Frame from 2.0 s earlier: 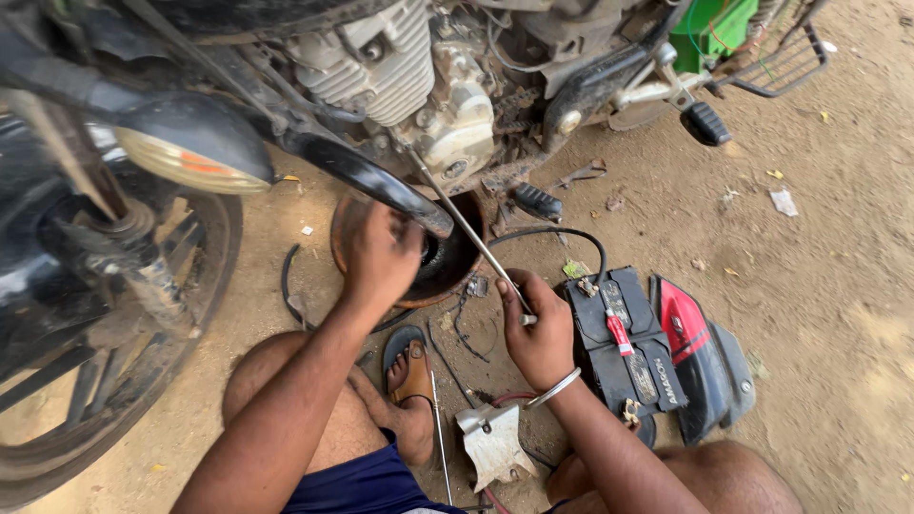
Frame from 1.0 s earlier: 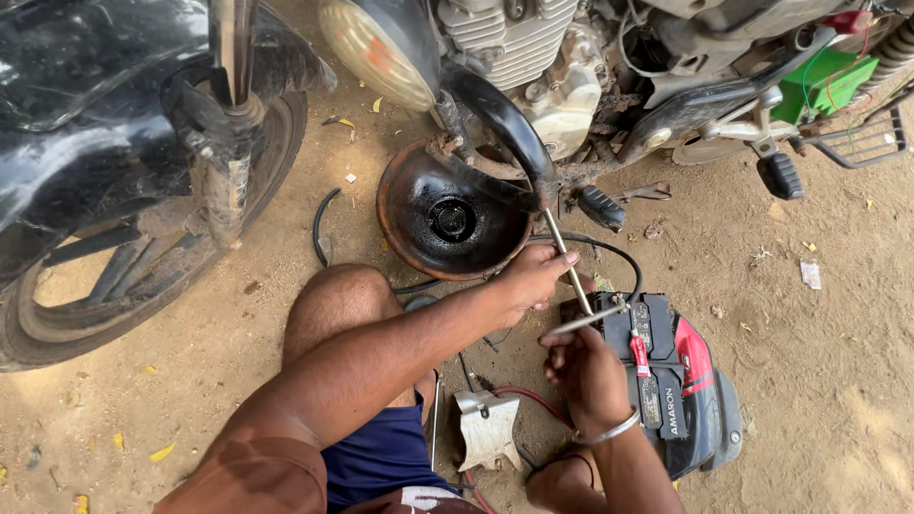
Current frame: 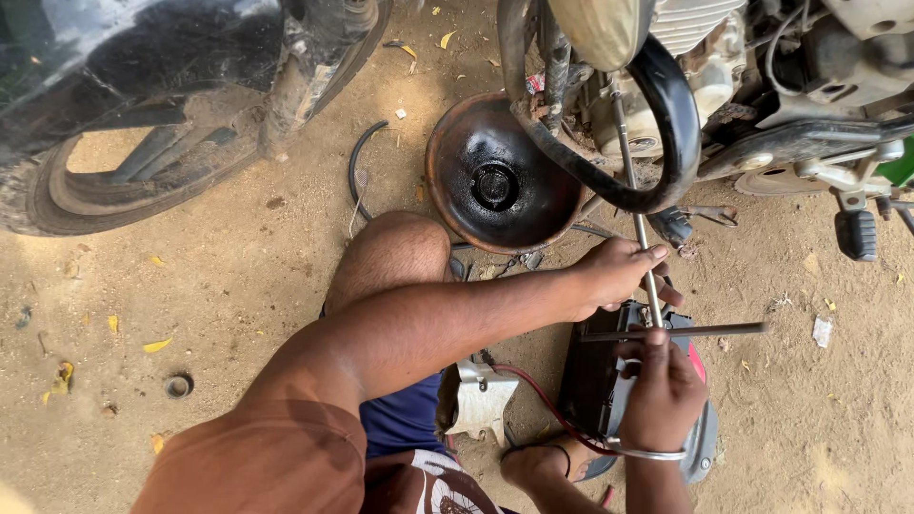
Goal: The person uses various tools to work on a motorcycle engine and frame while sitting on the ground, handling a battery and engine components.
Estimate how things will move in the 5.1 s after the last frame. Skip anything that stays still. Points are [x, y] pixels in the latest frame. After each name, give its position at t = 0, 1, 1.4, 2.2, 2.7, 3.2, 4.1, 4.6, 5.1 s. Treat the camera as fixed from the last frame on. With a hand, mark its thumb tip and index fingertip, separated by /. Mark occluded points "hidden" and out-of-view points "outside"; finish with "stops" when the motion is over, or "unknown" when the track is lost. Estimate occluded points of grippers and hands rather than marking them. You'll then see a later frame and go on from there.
T-handle socket wrench: [641, 236] [651, 239] [648, 235] [647, 260] [638, 259] [633, 249] [616, 226] [685, 311] [681, 300]
handful of small metal bolts: hidden hidden hidden hidden hidden hidden [580, 239] [556, 204] [545, 213]
left hand: [662, 249]/[661, 275] [666, 226]/[668, 252] [664, 216]/[673, 240] [654, 211]/[668, 231] [648, 215]/[659, 231] [640, 208]/[656, 235] [586, 183]/[608, 227] [562, 195]/[575, 188] [555, 199]/[565, 193]
right hand: [657, 333]/[649, 341] [672, 324]/[655, 329] [643, 324]/[680, 321] [669, 338]/[655, 336] [671, 347]/[669, 347] [665, 312]/[635, 309] [637, 270]/[622, 289] [694, 353]/[681, 375] [697, 358]/[680, 380]

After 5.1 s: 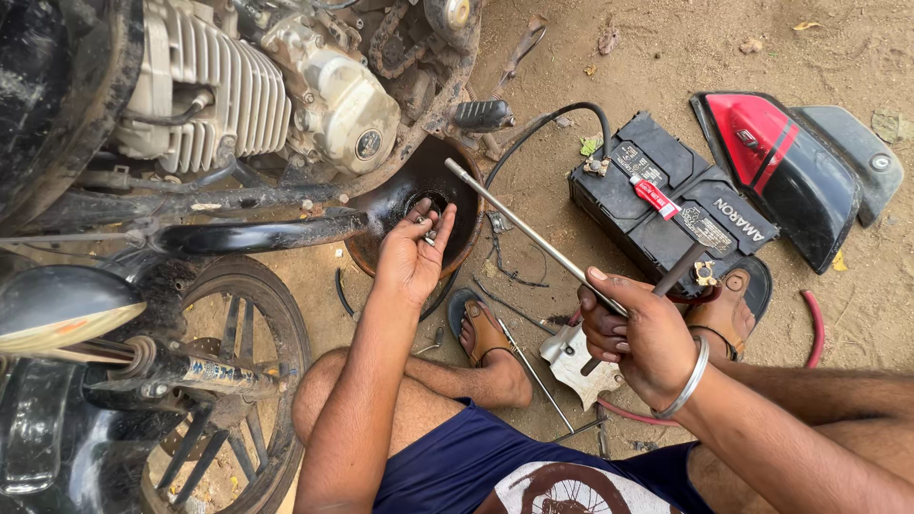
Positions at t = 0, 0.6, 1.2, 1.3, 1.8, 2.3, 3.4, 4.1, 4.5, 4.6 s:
T-handle socket wrench: [536, 237] [505, 273] [509, 263] [509, 260] [521, 258] [512, 207] [502, 139] stops
handful of small metal bolts: [427, 233] [397, 235] [399, 229] [399, 227] [408, 212] [430, 161] [433, 134] stops
left hand: [424, 216]/[427, 204] [378, 203]/[389, 197] [377, 198]/[382, 196] [379, 196]/[382, 194] [392, 178]/[397, 170] [406, 127]/[420, 110] [403, 103]/[416, 88] stops
right hand: [595, 273]/[592, 309] [583, 314]/[583, 341] [592, 302]/[590, 329] [591, 302]/[594, 329] [585, 309]/[607, 316] [568, 272]/[595, 283] [562, 171]/[581, 171] stops

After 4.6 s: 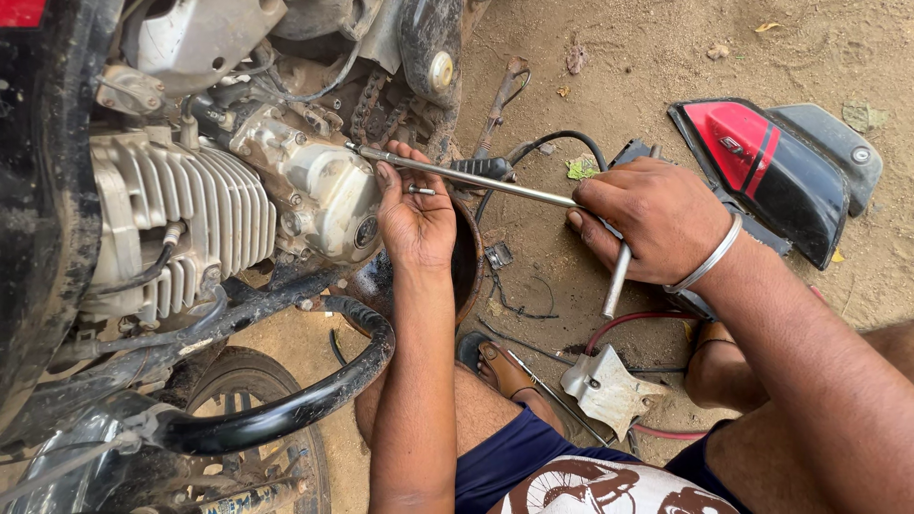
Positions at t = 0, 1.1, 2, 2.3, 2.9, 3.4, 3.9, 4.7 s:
T-handle socket wrench: [493, 184] [490, 184] [475, 182] [474, 170] [471, 170] [468, 176] [468, 170] [475, 175]
left hand: [381, 165]/[389, 147] [486, 172]/[510, 180] [511, 187]/[534, 189] [501, 174]/[526, 178] [484, 172]/[511, 177] [481, 174]/[505, 179] [465, 169]/[491, 172] [465, 169]/[491, 173]
right hand: [576, 225]/[594, 215] [604, 207]/[628, 154] [568, 224]/[582, 205] [592, 221]/[602, 195] [582, 241]/[607, 191] [570, 250]/[569, 190] [589, 242]/[604, 210] [600, 227]/[615, 199]

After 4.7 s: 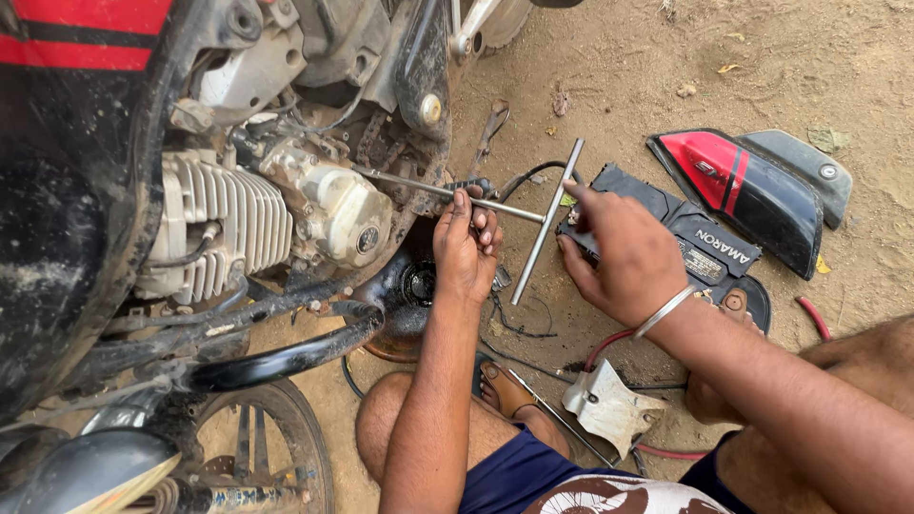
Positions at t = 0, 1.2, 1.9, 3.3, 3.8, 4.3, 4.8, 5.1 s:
T-handle socket wrench: [464, 197] [455, 200] [453, 194] [590, 229] [589, 240] [560, 221] [523, 211] [524, 210]
left hand: [455, 192]/[478, 195] [436, 194]/[455, 198] [446, 191]/[472, 190] [452, 210]/[472, 222] [452, 194]/[469, 193] [440, 189]/[457, 182] [419, 192]/[424, 174] [416, 192]/[427, 174]
right hand: [567, 227]/[579, 206] [552, 230]/[567, 239] [512, 217]/[535, 220] [649, 231]/[656, 258] [650, 236]/[642, 242] [617, 249]/[629, 241] [577, 219]/[593, 224] [578, 216]/[590, 219]

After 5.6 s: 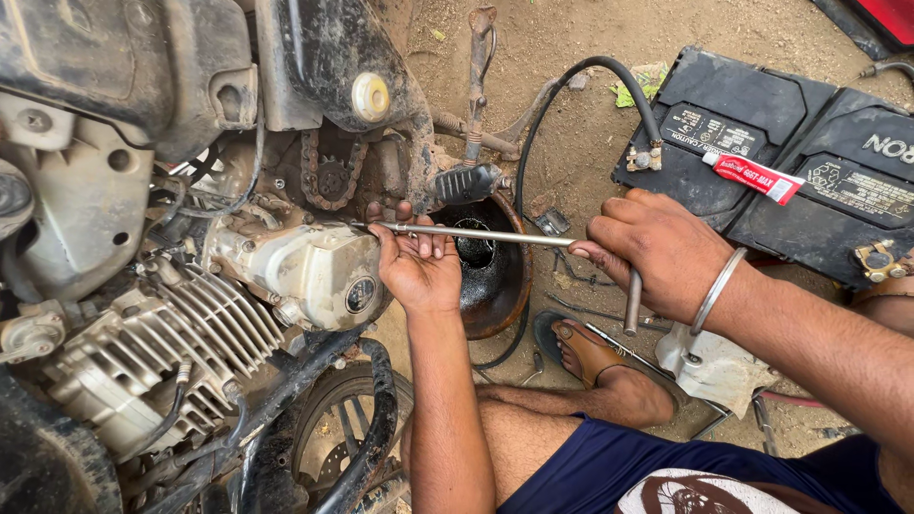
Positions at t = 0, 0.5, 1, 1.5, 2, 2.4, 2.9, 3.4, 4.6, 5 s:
T-handle socket wrench: [507, 237] [494, 240] [493, 233] [470, 232] [480, 227] [468, 232] [480, 243] [470, 247] [480, 232] [489, 233]
left hand: [369, 227]/[376, 204] [438, 224]/[460, 208] [488, 225]/[514, 229] [477, 231]/[495, 231] [488, 230]/[509, 225] [483, 235]/[502, 232] [475, 241]/[495, 241] [457, 239]/[477, 234] [481, 227]/[506, 228] [474, 223]/[501, 226]
right hand: [584, 257]/[605, 248] [563, 267]/[592, 257] [609, 256]/[638, 204] [592, 277]/[606, 217] [574, 289]/[565, 223] [586, 291]/[600, 239] [586, 248]/[590, 290] [593, 295]/[611, 308] [616, 250]/[629, 262] [575, 278]/[604, 249]

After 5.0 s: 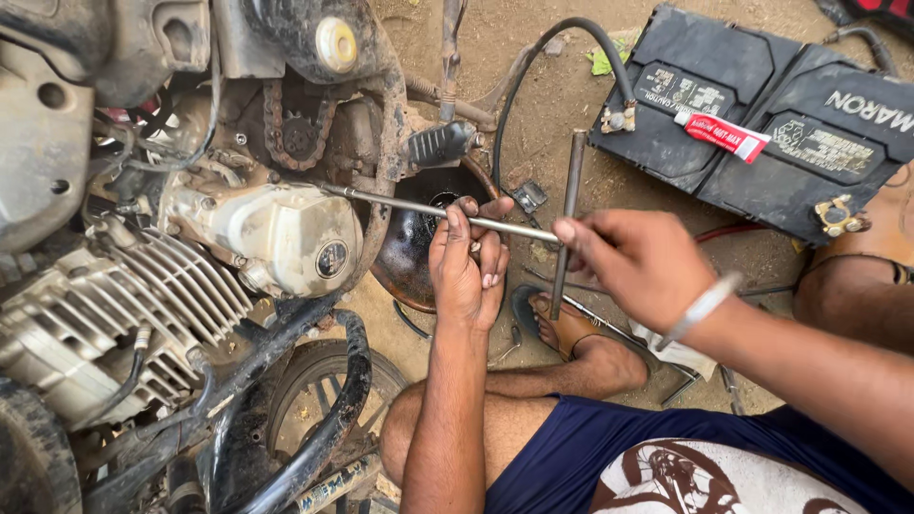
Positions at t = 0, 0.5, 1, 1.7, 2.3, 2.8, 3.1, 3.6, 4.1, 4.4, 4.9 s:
T-handle socket wrench: [460, 217] [460, 207] [444, 221] [453, 189] [557, 307] [546, 314] [497, 305] [488, 296] [485, 310] [488, 307] [485, 313]
handful of small metal bolts: [474, 247] [466, 234] [446, 246] [488, 230] hidden hidden hidden hidden hidden hidden hidden
left hand: [444, 208]/[473, 209] [432, 204]/[457, 205] [413, 207]/[440, 208] [465, 219]/[474, 196] [423, 241]/[439, 228] [405, 243]/[420, 238] [378, 262]/[390, 254] [374, 273]/[382, 257] [368, 291]/[375, 272] [364, 286]/[368, 270] [365, 295]/[364, 280]
right hand: [551, 257]/[580, 225] [567, 209]/[562, 256] [537, 256]/[579, 260] [503, 165]/[511, 218] [644, 329]/[655, 379] [643, 348]/[648, 380] [589, 346]/[599, 352] [577, 327]/[605, 322] [574, 338]/[591, 329] [578, 336]/[594, 326] [577, 343]/[587, 326]

